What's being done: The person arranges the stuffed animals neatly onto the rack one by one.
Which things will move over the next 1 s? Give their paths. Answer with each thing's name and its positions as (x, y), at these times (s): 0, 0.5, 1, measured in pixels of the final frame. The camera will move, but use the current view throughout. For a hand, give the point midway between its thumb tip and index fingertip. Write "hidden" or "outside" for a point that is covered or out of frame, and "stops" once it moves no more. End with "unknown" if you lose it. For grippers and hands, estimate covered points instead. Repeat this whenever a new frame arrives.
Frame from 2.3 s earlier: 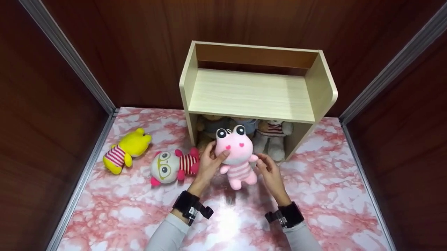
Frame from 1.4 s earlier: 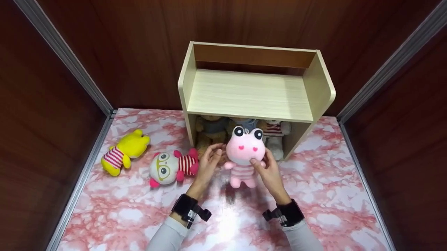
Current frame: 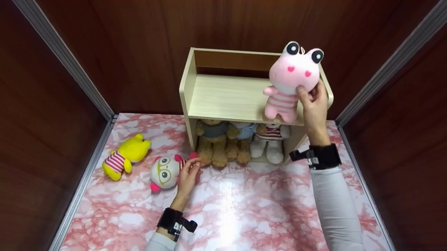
pink frog plush toy: (291, 84) (291, 71) (292, 68)
right hand: (307, 78) (309, 63) (309, 57)

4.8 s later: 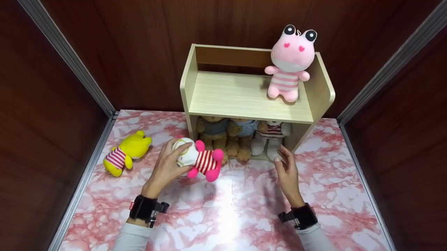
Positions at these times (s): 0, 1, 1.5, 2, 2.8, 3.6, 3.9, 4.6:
panda plush toy with yellow glasses: (195, 157) (221, 163) (226, 164) (227, 163) (237, 151) (236, 152) (238, 151) (251, 127)
left hand: (195, 153) (222, 159) (228, 162) (230, 161) (219, 141) (227, 139) (228, 139) (209, 141)
right hand: (282, 150) (249, 154) (238, 164) (238, 166) (247, 159) (244, 160) (244, 160) (256, 135)

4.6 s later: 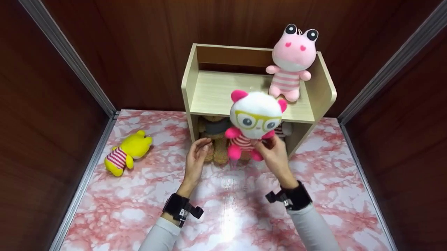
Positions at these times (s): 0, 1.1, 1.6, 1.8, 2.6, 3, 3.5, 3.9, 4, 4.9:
panda plush toy with yellow glasses: (253, 126) (253, 68) (246, 63) (246, 64) (255, 64) stops
left hand: (210, 141) (201, 147) (200, 148) (200, 148) (199, 149) (195, 148) (180, 141) (164, 139) (161, 139) (143, 147)
right hand: (257, 135) (257, 82) (252, 75) (251, 75) (261, 75) (271, 78) (290, 92) (304, 109) (307, 113) (315, 138)

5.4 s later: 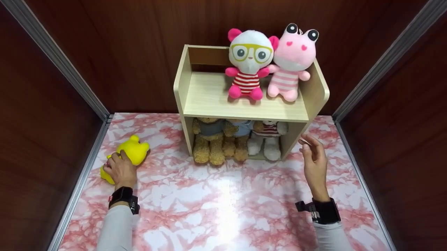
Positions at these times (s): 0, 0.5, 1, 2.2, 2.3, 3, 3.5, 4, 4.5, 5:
yellow frog plush toy: (127, 158) (131, 162) (146, 152) (204, 160) (207, 161) (221, 166) (226, 160) (231, 148) (227, 142) (217, 91)
left hand: (129, 154) (132, 159) (144, 154) (201, 155) (204, 155) (218, 159) (216, 155) (223, 156) (220, 149) (210, 106)
right hand: (308, 139) (304, 139) (303, 139) (284, 139) (281, 139) (244, 144) (243, 143) (249, 133) (249, 132) (270, 135)

